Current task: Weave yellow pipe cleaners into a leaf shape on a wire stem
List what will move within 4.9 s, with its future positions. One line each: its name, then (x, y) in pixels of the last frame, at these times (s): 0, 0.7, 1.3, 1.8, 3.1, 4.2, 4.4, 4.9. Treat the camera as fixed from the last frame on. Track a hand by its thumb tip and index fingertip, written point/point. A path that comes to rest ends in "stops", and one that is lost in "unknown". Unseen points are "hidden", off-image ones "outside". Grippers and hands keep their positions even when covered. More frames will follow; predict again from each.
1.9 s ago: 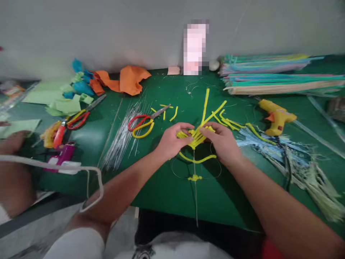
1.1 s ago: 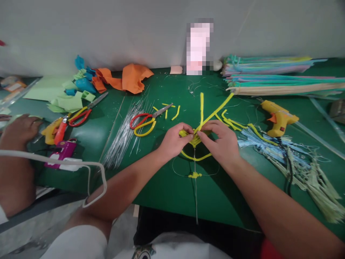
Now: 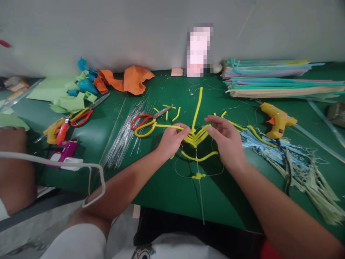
yellow pipe cleaner leaf on wire stem: (196, 141) (193, 134) (195, 133) (197, 133) (199, 136) (196, 142) (196, 145) (195, 145)
left hand: (192, 129)/(191, 132) (186, 124)/(187, 127) (188, 128)/(192, 130) (191, 130)/(194, 131) (195, 135)/(195, 136) (191, 139)/(194, 139) (192, 141)/(195, 142) (189, 141)/(191, 143)
right hand: (207, 127)/(206, 118) (192, 140)/(192, 142) (192, 138)/(193, 135) (193, 135)/(194, 133) (194, 136)/(192, 136) (199, 135)/(203, 125) (193, 141)/(194, 138) (200, 142)/(195, 141)

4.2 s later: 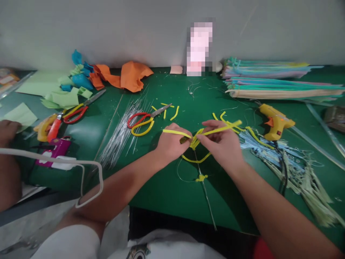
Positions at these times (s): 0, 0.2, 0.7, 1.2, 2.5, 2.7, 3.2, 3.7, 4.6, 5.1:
left hand: (189, 139)/(192, 139) (190, 141)/(193, 142) (187, 141)/(189, 143) (186, 140)/(188, 141) (193, 138)/(194, 136) (195, 138)/(194, 127) (193, 137)/(191, 128) (196, 138)/(193, 131) (195, 136)/(192, 129) (195, 135)/(193, 128)
right hand: (198, 135)/(202, 125) (191, 141)/(192, 138) (198, 143)/(193, 142) (200, 143)/(193, 145) (197, 133)/(198, 132) (197, 134)/(199, 131) (193, 142)/(194, 128) (194, 140)/(195, 129) (188, 146)/(188, 137) (190, 145)/(191, 140)

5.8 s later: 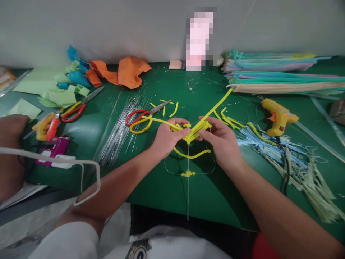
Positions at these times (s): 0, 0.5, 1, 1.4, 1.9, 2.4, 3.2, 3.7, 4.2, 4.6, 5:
yellow pipe cleaner leaf on wire stem: (189, 138) (188, 140) (190, 143) (192, 143) (191, 144) (193, 143) (193, 142) (193, 142) (191, 144) stops
left hand: (193, 131)/(189, 125) (193, 133)/(191, 127) (195, 133)/(193, 130) (194, 128)/(192, 130) (193, 130)/(191, 132) (188, 129)/(189, 127) (191, 135)/(193, 124) (192, 130)/(192, 125) (192, 127)/(188, 128) (193, 130)/(189, 131) (189, 130)/(187, 132)
right hand: (198, 131)/(200, 120) (201, 128)/(204, 126) (192, 138)/(194, 136) (194, 137)/(197, 136) (190, 140)/(192, 141) (193, 138)/(195, 137) (195, 135)/(195, 136) (195, 135)/(196, 135) (193, 137)/(192, 141) (192, 143)/(194, 142) (190, 144)/(194, 142)

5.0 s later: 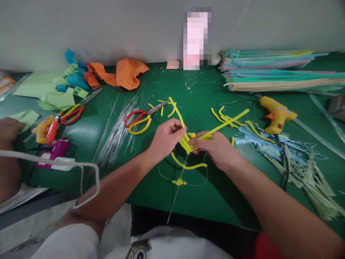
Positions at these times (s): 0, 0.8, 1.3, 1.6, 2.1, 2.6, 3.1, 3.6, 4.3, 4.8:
left hand: (186, 130)/(185, 132) (188, 130)/(183, 135) (188, 131)/(187, 138) (180, 119)/(173, 121) (186, 128)/(187, 127) (188, 130)/(186, 125) (189, 128)/(186, 124) (191, 130)/(186, 129) (191, 128)/(186, 129) (192, 133)/(188, 133)

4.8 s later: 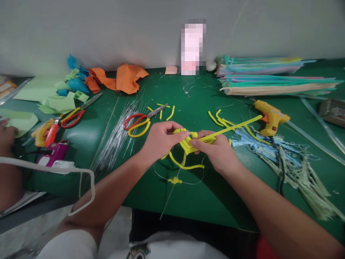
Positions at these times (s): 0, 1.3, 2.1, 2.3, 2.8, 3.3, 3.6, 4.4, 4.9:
left hand: (190, 135)/(186, 135) (190, 143)/(192, 143) (188, 136)/(190, 131) (189, 133)/(186, 131) (188, 134)/(185, 135) (182, 135)/(183, 133) (189, 138)/(187, 136) (188, 138)/(185, 134) (189, 139)/(189, 135)
right hand: (189, 142)/(193, 143) (192, 135)/(193, 138) (194, 133)/(195, 135) (194, 132)/(195, 134) (192, 134)/(193, 136) (196, 131)/(196, 136) (193, 133)/(194, 139) (197, 133)/(196, 134) (188, 139)/(190, 141)

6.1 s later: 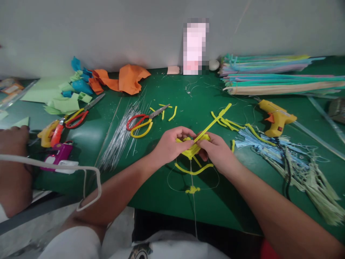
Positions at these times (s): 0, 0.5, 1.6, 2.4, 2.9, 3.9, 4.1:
yellow pipe cleaner leaf on wire stem: (190, 152) (191, 154) (189, 157) (188, 161) stops
left hand: (195, 142)/(195, 138) (197, 145)/(193, 140) (195, 142)/(192, 141) (198, 144)/(194, 144) (194, 142)/(191, 141) (194, 137)/(185, 144) (194, 139)/(185, 144)
right hand: (196, 142)/(196, 143) (198, 145)/(196, 144) (190, 146)/(192, 147) (187, 151)/(191, 150) (187, 149)/(190, 149) (191, 145)/(192, 147) (191, 146)/(192, 148)

